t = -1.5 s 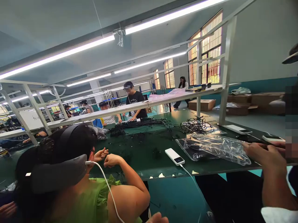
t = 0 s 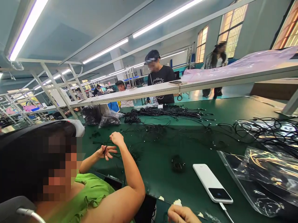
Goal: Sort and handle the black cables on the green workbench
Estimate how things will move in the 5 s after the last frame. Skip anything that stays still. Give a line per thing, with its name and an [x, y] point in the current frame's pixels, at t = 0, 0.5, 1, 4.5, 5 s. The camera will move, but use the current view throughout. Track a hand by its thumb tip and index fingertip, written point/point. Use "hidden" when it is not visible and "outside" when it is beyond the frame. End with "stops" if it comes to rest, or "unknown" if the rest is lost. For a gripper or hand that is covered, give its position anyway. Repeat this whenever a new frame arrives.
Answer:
left hand: [106, 145]/[115, 147] [108, 132]/[112, 132] [108, 144]/[114, 142] [117, 142]/[123, 148] [110, 136]/[111, 136]

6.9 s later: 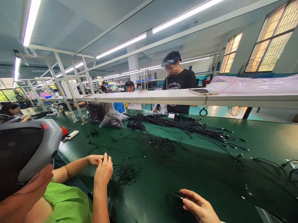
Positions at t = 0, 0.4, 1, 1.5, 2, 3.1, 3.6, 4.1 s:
coiled black cable: [176, 199] [182, 203] stops
left hand: [114, 170]/[114, 163] [121, 169]/[120, 170] [123, 171]/[125, 164] [120, 152]/[126, 159] [115, 159]/[116, 162] unknown
right hand: [183, 197]/[180, 191] [161, 189]/[163, 186] [145, 187]/[139, 186] [132, 193]/[135, 195] [104, 179]/[104, 158] unknown

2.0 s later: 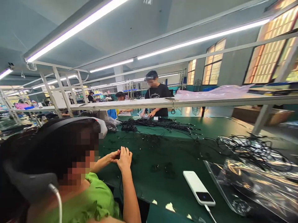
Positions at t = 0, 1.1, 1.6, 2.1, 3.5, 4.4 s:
coiled black cable: hidden hidden outside outside [169, 169] hidden

